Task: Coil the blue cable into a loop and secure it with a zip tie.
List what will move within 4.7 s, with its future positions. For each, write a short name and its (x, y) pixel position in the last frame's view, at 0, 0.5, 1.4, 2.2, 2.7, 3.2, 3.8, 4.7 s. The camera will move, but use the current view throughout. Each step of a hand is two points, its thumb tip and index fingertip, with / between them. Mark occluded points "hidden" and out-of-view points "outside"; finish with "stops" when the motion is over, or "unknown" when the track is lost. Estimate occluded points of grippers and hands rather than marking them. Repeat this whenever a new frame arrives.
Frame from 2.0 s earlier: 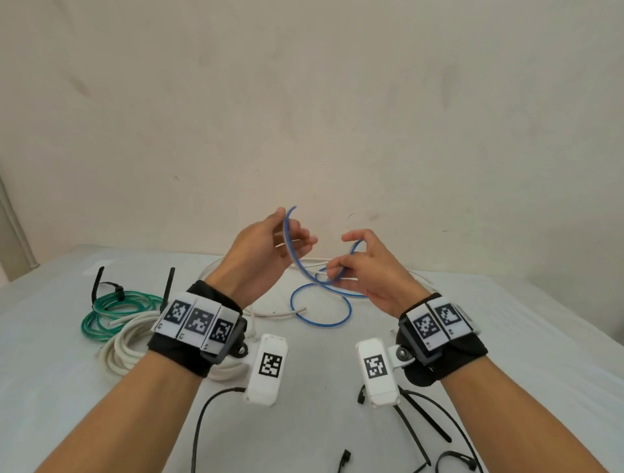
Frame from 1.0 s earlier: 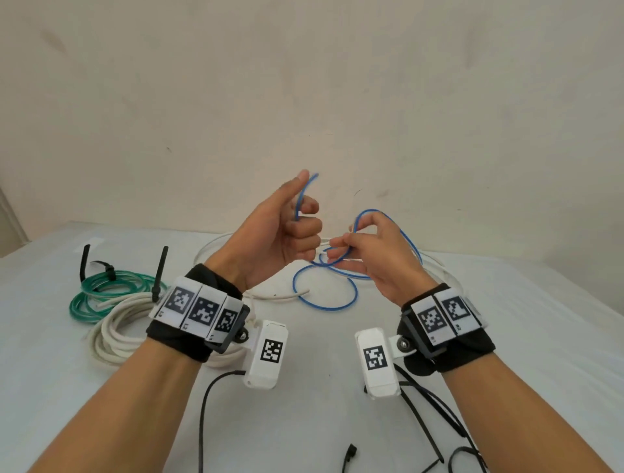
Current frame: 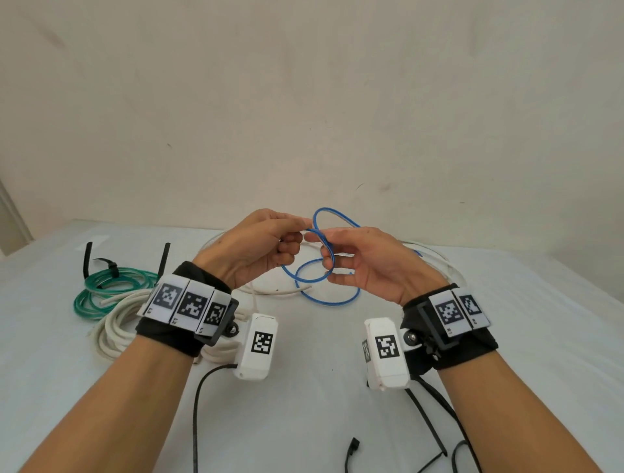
blue cable: (327, 256) (328, 261) (326, 262) (344, 249) (330, 251) (326, 255) (330, 245) (321, 262)
left hand: (307, 226)/(314, 232) (313, 221)/(312, 229) (316, 217)/(318, 231) (318, 216)/(325, 237) (318, 200)/(328, 220) (326, 214)/(331, 217) (306, 203)/(317, 198) (322, 211)/(333, 226)
right hand: (324, 233)/(308, 240) (327, 233)/(317, 239) (325, 230)/(317, 243) (362, 199)/(349, 210) (347, 197)/(335, 199) (350, 207)/(330, 209) (362, 189)/(343, 189) (349, 205)/(338, 204)

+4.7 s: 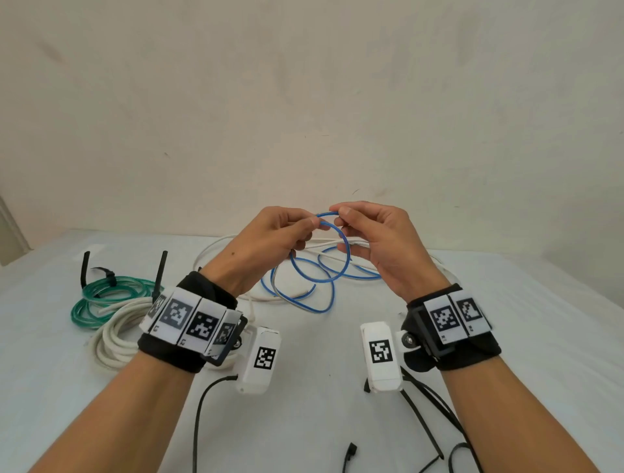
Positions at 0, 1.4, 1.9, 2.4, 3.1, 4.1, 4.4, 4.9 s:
blue cable: (317, 268) (312, 266) (312, 255) (315, 262) (311, 239) (310, 219) (310, 200) (318, 212)
left hand: (317, 218)/(328, 232) (314, 228)/(318, 237) (298, 217)/(303, 219) (317, 226)/(326, 212) (296, 186)/(306, 207) (280, 172)/(292, 181) (264, 159)/(272, 167) (282, 168)/(293, 178)
right hand: (344, 211)/(332, 211) (328, 234)/(330, 232) (336, 224)/(348, 227) (327, 236)/(317, 240) (342, 204)/(335, 211) (337, 213)/(343, 215) (378, 184)/(397, 179) (343, 233)/(344, 209)

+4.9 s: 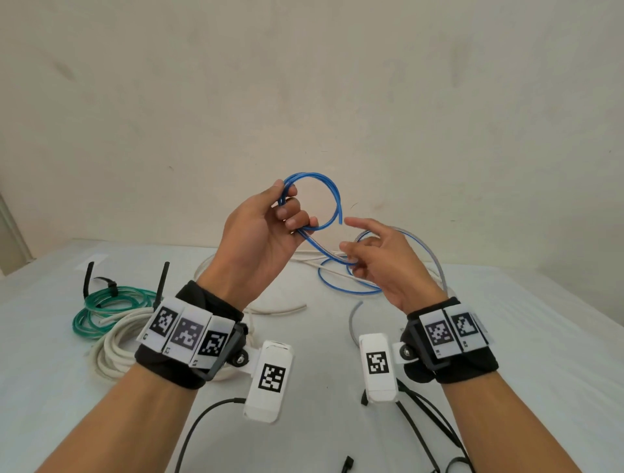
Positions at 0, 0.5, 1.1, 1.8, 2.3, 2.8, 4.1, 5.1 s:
blue cable: (317, 226) (302, 218) (309, 222) (328, 231) (332, 245) (323, 255) (292, 234) (303, 258)
left hand: (284, 184)/(294, 194) (272, 185)/(282, 193) (278, 189)/(303, 194) (300, 209)/(320, 209) (303, 223)/(324, 231) (304, 236)/(317, 243) (267, 206)/(280, 208) (297, 239)/(308, 248)
right hand: (341, 246)/(343, 223) (318, 242)/(306, 254) (327, 253)/(310, 262) (332, 235)/(356, 218) (341, 226)/(323, 225) (324, 238)/(304, 242) (344, 237)/(345, 244) (327, 237)/(316, 241)

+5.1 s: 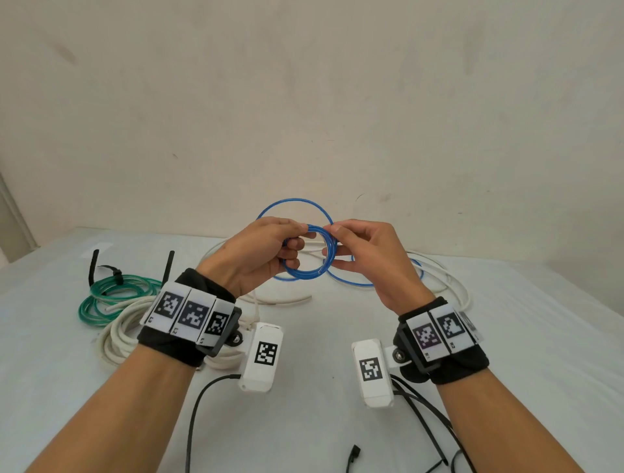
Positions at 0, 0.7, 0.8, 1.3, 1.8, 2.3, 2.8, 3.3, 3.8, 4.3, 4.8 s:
blue cable: (310, 248) (316, 257) (322, 254) (325, 248) (324, 243) (289, 225) (289, 218) (319, 245) (316, 255) (319, 256) (313, 259)
left hand: (304, 229)/(316, 238) (313, 230)/(322, 247) (321, 235)/(323, 248) (315, 207)/(333, 223) (312, 208)/(310, 231) (266, 197)/(267, 216) (259, 193)/(265, 212) (299, 214)/(295, 234) (306, 221)/(300, 240) (308, 224)/(302, 242) (313, 212)/(291, 242)
right hand: (335, 227)/(324, 231) (333, 231)/(317, 238) (338, 227)/(322, 231) (340, 216)/(316, 219) (343, 214)/(318, 209) (325, 251)/(338, 241) (333, 242)/(334, 246) (347, 220)/(349, 220) (334, 228)/(339, 235) (336, 225)/(336, 234) (327, 235)/(335, 240)

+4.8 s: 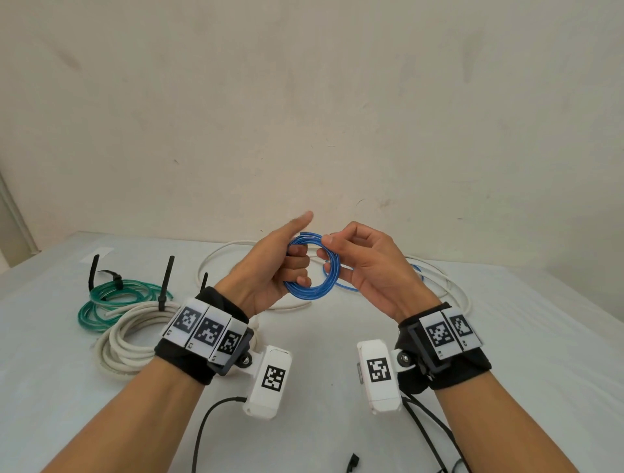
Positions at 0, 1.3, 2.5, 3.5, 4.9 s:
blue cable: (312, 265) (340, 263) (331, 299) (294, 246) (321, 279)
black zip tie: (427, 413) (427, 413) (399, 385) (334, 243) (331, 246)
left hand: (313, 218)/(290, 248) (328, 222)/(334, 256) (328, 264)/(319, 280) (279, 215)/(284, 236) (314, 243)/(336, 246)
right hand: (327, 241)/(335, 246) (350, 229)/(347, 248) (373, 358)/(373, 358) (349, 221)/(352, 204) (345, 229)/(339, 239)

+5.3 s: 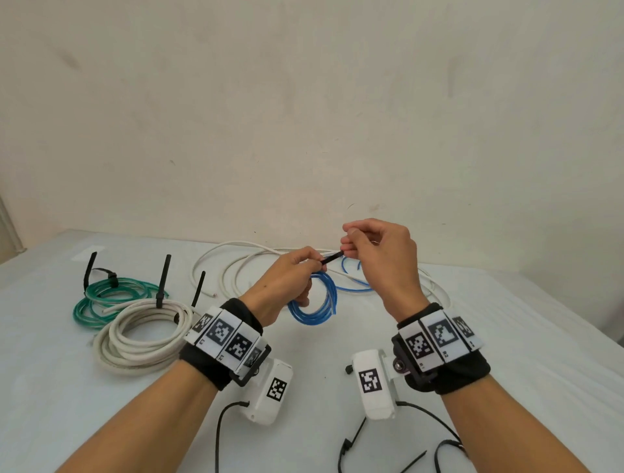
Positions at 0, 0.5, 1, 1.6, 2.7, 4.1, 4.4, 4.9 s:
blue cable: (313, 298) (319, 270) (322, 279) (314, 276) (323, 294) (305, 304) (303, 301) (299, 299)
black zip tie: (331, 257) (314, 237) (317, 241) (305, 244) (340, 273) (330, 277) (327, 280) (318, 277)
left hand: (315, 264)/(323, 270) (314, 240)/(322, 239) (322, 243)/(327, 246) (308, 245)/(321, 249) (328, 248)/(342, 269) (328, 262)/(337, 270) stops
right hand: (354, 227)/(345, 228) (337, 230)/(342, 240) (326, 270)/(321, 261) (316, 264)/(321, 254) (353, 239)/(349, 243) (336, 249)/(332, 258) (330, 256)/(328, 264) (335, 257)/(331, 261)

